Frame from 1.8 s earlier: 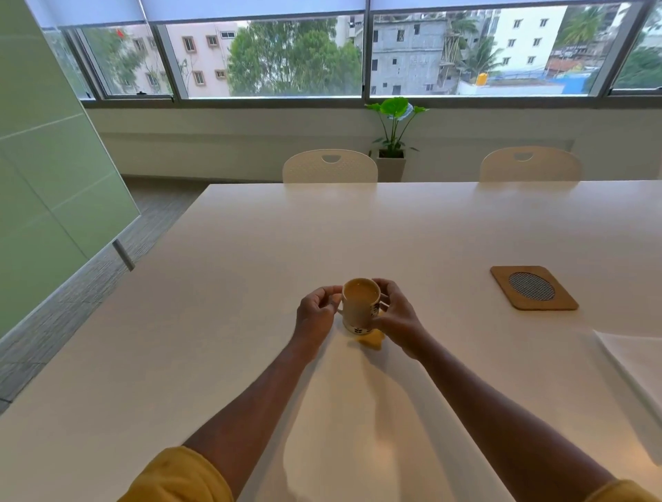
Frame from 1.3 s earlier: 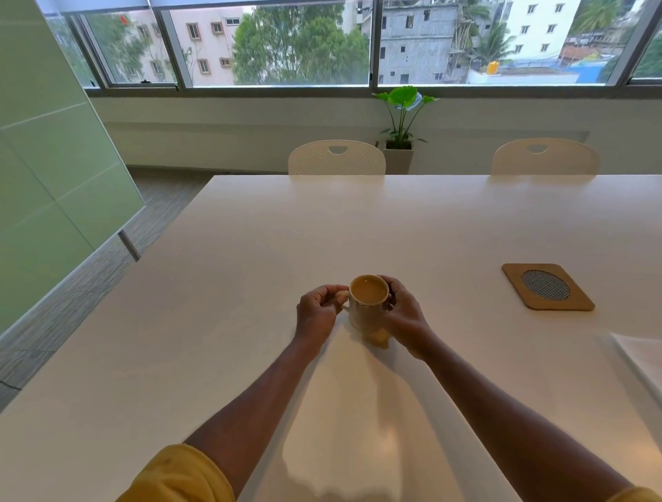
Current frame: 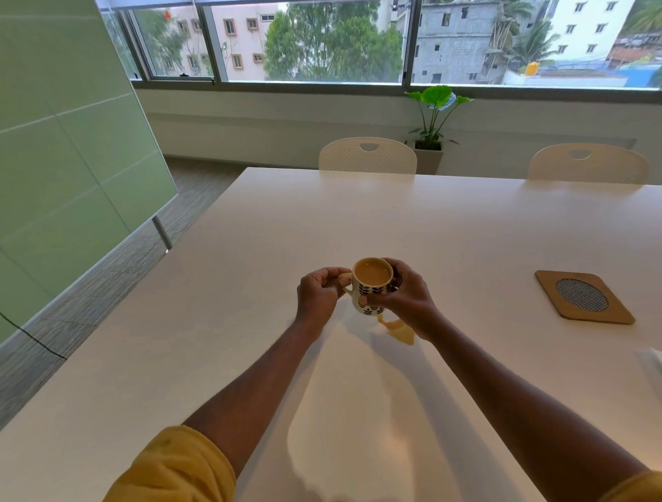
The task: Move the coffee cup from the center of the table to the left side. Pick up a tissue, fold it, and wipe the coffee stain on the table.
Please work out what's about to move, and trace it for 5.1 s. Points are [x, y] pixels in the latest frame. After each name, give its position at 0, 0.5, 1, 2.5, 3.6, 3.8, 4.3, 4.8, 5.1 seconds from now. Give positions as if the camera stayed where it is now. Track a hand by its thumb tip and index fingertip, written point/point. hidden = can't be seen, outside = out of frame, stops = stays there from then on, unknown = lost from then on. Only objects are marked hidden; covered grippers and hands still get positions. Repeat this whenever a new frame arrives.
patterned coffee mug: [371, 286] [345, 278] [310, 278] [295, 285] [289, 284] stops
left hand: [343, 281]/[346, 276] [316, 275]/[318, 270] [280, 276]/[283, 271] [265, 283]/[266, 276] [439, 298]/[439, 293] [503, 322]/[505, 315] [637, 388]/[648, 377] outside outside
right hand: [362, 303]/[376, 265] [334, 296]/[348, 258] [296, 293]/[310, 256] [283, 302]/[294, 264] [464, 305]/[483, 277] [533, 324]/[555, 300] outside outside outside

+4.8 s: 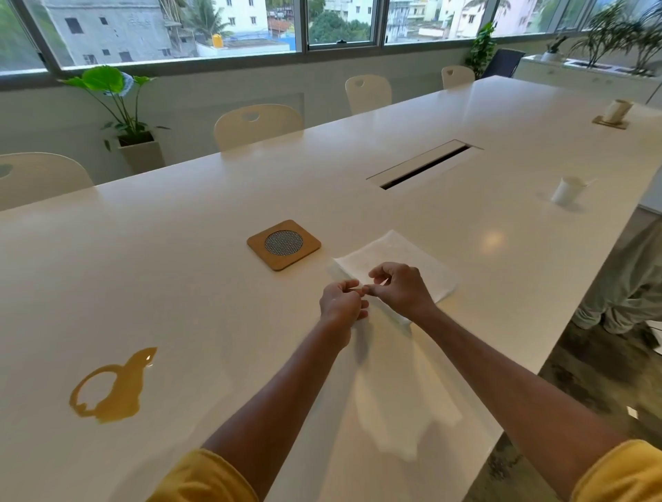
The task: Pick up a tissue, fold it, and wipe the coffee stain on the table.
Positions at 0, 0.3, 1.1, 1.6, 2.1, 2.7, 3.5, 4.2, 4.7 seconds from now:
white paper tissue: [403, 261] [398, 265] [371, 268] [316, 290] [216, 316] [138, 345] [126, 361] [133, 341] [121, 348]
left hand: [357, 294]/[356, 286] [352, 298]/[356, 284] [344, 244]/[363, 263] [295, 279]/[304, 277] [167, 314]/[188, 313] [15, 429]/[32, 402] outside outside [24, 417]/[39, 386]
right hand: [362, 290]/[372, 278] [376, 285]/[372, 276] [368, 268]/[368, 248] [331, 281]/[330, 270] [240, 293]/[236, 296] [148, 353]/[151, 343] [161, 356]/[131, 359] [165, 336]/[126, 335] [166, 353]/[129, 351]

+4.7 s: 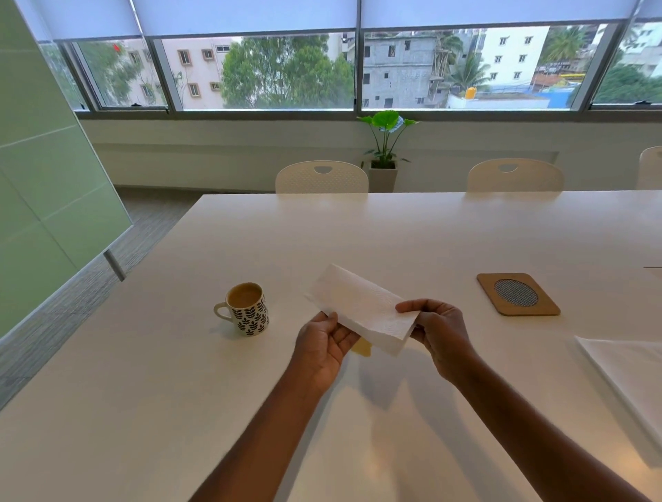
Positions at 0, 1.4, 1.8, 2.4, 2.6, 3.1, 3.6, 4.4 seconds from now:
white paper tissue: [362, 308] [370, 337] [367, 336] [370, 342] [373, 360] [363, 355] [376, 341] [424, 339]
left hand: [337, 317]/[346, 304] [348, 314]/[353, 306] [343, 311]/[350, 306] [342, 302]/[332, 289] [356, 315]/[352, 301] [342, 316]/[334, 315] [342, 334]/[338, 333] [380, 368]/[378, 366]
right hand: [414, 328]/[399, 313] [380, 301]/[374, 307] [380, 301]/[374, 308] [378, 311]/[378, 321] [376, 326]/[376, 333] [392, 326]/[395, 336] [436, 313]/[399, 323] [430, 333]/[426, 324]

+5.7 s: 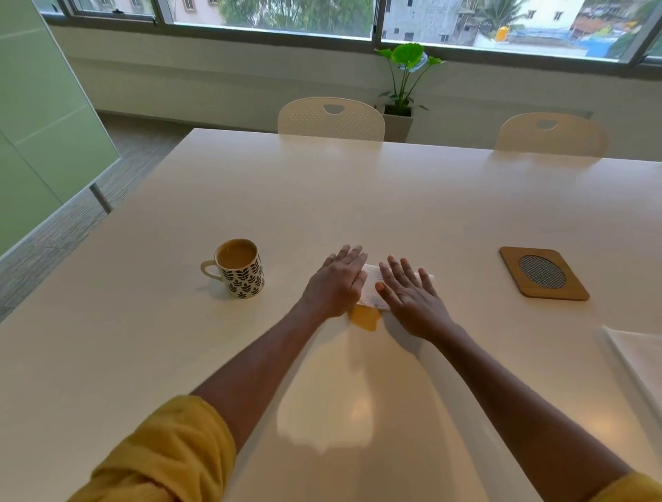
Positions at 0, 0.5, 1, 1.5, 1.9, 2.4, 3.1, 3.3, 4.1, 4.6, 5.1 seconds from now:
white paper tissue: [372, 287] [369, 287] [359, 291] [357, 295] [357, 298] [354, 302] [354, 310] [354, 311] [355, 326] [356, 342] [359, 359]
left hand: [361, 271]/[363, 250] [356, 284]/[359, 267] [342, 287]/[349, 273] [336, 294]/[344, 278] [335, 298]/[342, 281] [330, 310]/[339, 286] [327, 316]/[338, 293] [327, 317]/[338, 295] [324, 334]/[342, 314] [321, 347]/[344, 333] [315, 348]/[323, 350]
right hand: [381, 286]/[384, 262] [381, 294]/[384, 267] [374, 298]/[374, 270] [378, 304]/[373, 280] [379, 308]/[372, 285] [379, 315]/[370, 291] [379, 321]/[369, 297] [380, 323]/[370, 299] [382, 340]/[370, 314] [388, 359]/[376, 326] [394, 361]/[391, 362]

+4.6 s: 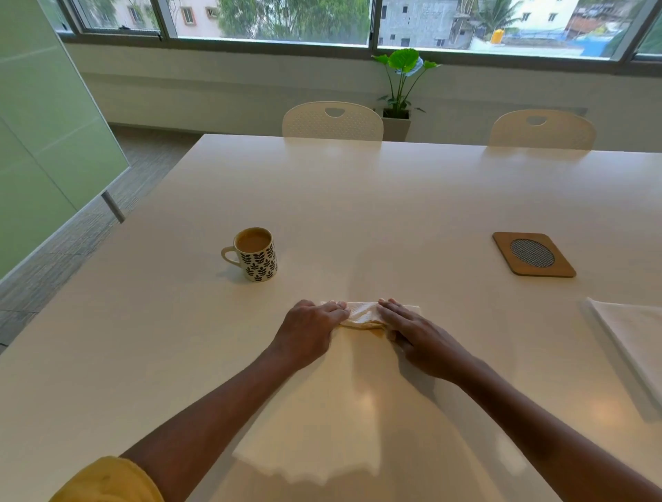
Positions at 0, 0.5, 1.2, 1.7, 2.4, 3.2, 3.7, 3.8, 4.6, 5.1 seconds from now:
white paper tissue: [362, 316] [365, 328] [366, 310] [361, 318] [369, 332] [353, 330] [335, 334] [337, 334] [357, 283] [342, 322]
left hand: [331, 320]/[351, 308] [326, 320]/[333, 321] [339, 307]/[335, 307] [339, 317]/[338, 316] [338, 344]/[337, 341] [327, 343]/[327, 342] [322, 349]/[319, 347] [329, 345]/[325, 344] [357, 286]/[352, 283] [342, 329]/[338, 328]
right hand: [391, 329]/[380, 301] [396, 328]/[393, 330] [402, 311]/[399, 311] [390, 319]/[387, 306] [408, 315]/[400, 310] [377, 332]/[370, 343] [358, 352]/[344, 351] [360, 349]/[342, 347] [367, 288]/[360, 288] [358, 327]/[348, 333]

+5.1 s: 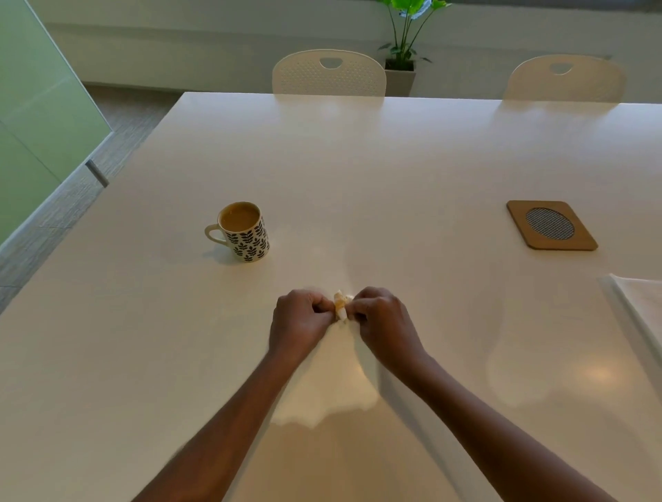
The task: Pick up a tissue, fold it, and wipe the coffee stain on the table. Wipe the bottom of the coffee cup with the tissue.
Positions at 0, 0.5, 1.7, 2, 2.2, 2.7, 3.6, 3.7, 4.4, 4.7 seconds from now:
patterned coffee mug: [244, 231] [244, 231] [244, 231] [244, 231] [244, 231] [242, 230] [226, 216] [219, 211] [201, 210] [200, 206]
white paper tissue: [340, 306] [390, 295] [357, 285] [351, 281] [344, 278] [314, 270] [304, 244] [297, 236] [261, 236] [250, 233]
left hand: [340, 314]/[337, 312] [377, 300]/[373, 297] [327, 260]/[336, 263] [232, 256]/[245, 255] [195, 239]/[201, 247] [212, 233]/[218, 233] [197, 225]/[199, 222] [189, 222]/[193, 220] [170, 217]/[172, 217] [168, 213]/[172, 214]
right hand: [358, 311]/[347, 319] [409, 302]/[401, 299] [375, 274]/[369, 273] [372, 271]/[364, 272] [364, 269]/[357, 270] [333, 260]/[327, 262] [322, 234]/[318, 235] [314, 227]/[311, 229] [267, 245]/[261, 241] [257, 234]/[255, 237]

